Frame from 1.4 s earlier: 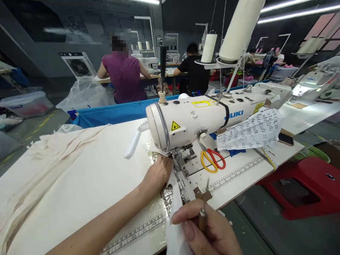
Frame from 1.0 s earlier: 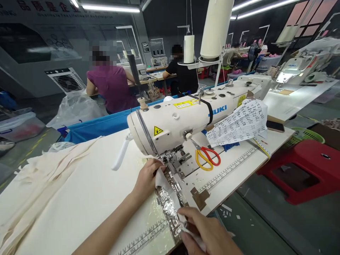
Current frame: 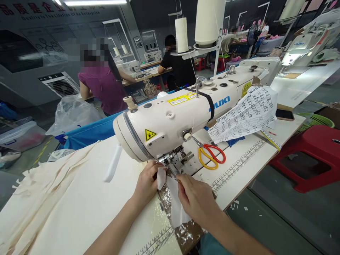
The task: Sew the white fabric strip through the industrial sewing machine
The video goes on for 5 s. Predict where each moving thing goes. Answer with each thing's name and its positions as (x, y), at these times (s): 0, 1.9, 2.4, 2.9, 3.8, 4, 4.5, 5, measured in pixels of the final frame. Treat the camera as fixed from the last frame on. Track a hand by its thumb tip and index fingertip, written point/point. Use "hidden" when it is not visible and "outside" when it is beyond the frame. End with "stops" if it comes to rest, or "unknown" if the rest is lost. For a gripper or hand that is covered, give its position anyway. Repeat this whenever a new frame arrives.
sheer white fabric strip: (174, 198) (203, 219) (205, 219) (196, 221) (185, 214) (182, 212) (176, 207) (164, 197)
wooden-handled awl: (176, 178) hidden hidden (213, 219) (194, 199) (191, 196) (182, 191) (148, 225)
left hand: (163, 169)/(166, 171) (162, 185)/(172, 172) (160, 182)/(170, 169) (157, 178)/(169, 169) (161, 177)/(170, 170) (160, 178)/(170, 171) (162, 177)/(169, 170) (168, 170)/(169, 175)

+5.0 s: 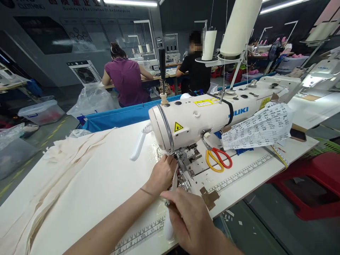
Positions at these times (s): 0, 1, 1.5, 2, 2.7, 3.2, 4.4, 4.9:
sheer white fabric strip: (173, 186) (176, 184) (176, 184) (176, 185) (174, 185) (185, 201) (189, 196) (186, 189)
wooden-handled awl: (164, 201) (184, 175) (185, 176) (185, 175) (184, 175) (202, 215) (196, 195) (190, 192)
left hand: (177, 165)/(177, 170) (171, 161)/(175, 163) (171, 161)/(174, 163) (172, 162)/(174, 163) (172, 162)/(171, 165) (174, 171)/(180, 168) (179, 185)/(183, 170) (179, 183)/(182, 169)
right hand: (171, 208)/(161, 198) (190, 180)/(185, 174) (190, 179)/(185, 175) (189, 178)/(184, 173) (188, 180)/(184, 174) (208, 222)/(198, 211) (207, 202)/(195, 196) (200, 199)/(189, 191)

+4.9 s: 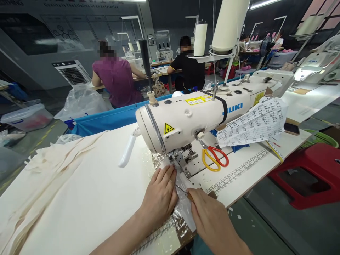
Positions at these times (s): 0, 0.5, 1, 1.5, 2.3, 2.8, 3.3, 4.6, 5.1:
sheer white fabric strip: (182, 192) (176, 189) (180, 188) (182, 185) (181, 180) (166, 164) (156, 158) hidden hidden
wooden-handled awl: (186, 194) (183, 187) (193, 194) (208, 193) (209, 192) (202, 192) (180, 194) hidden hidden
left hand: (175, 186)/(178, 171) (165, 173)/(172, 165) (176, 184)/(178, 171) (178, 188)/(179, 172) (180, 190)/(180, 174) (177, 184)/(177, 168) (171, 178)/(176, 167) (118, 207)/(128, 192) outside
right hand: (197, 201)/(185, 193) (190, 194)/(181, 188) (198, 198)/(189, 194) (203, 193)/(198, 192) (204, 194)/(198, 190) (202, 195)/(195, 183) (178, 191)/(173, 185) unknown

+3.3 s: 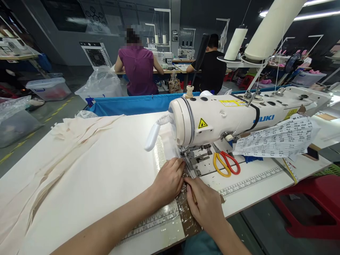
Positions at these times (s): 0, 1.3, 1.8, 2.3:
left hand: (182, 173)/(188, 163) (133, 186)/(142, 176) outside outside

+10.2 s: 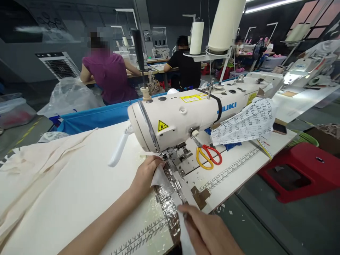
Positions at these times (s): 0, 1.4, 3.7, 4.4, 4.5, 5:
wooden-handled awl: (185, 215) (174, 173) hidden (190, 193) (189, 193) (183, 186)
sheer white fabric strip: (174, 198) (172, 189) (187, 213) (178, 205) (177, 204) (173, 201)
right hand: (187, 220)/(174, 208) (179, 181)/(174, 174) unknown

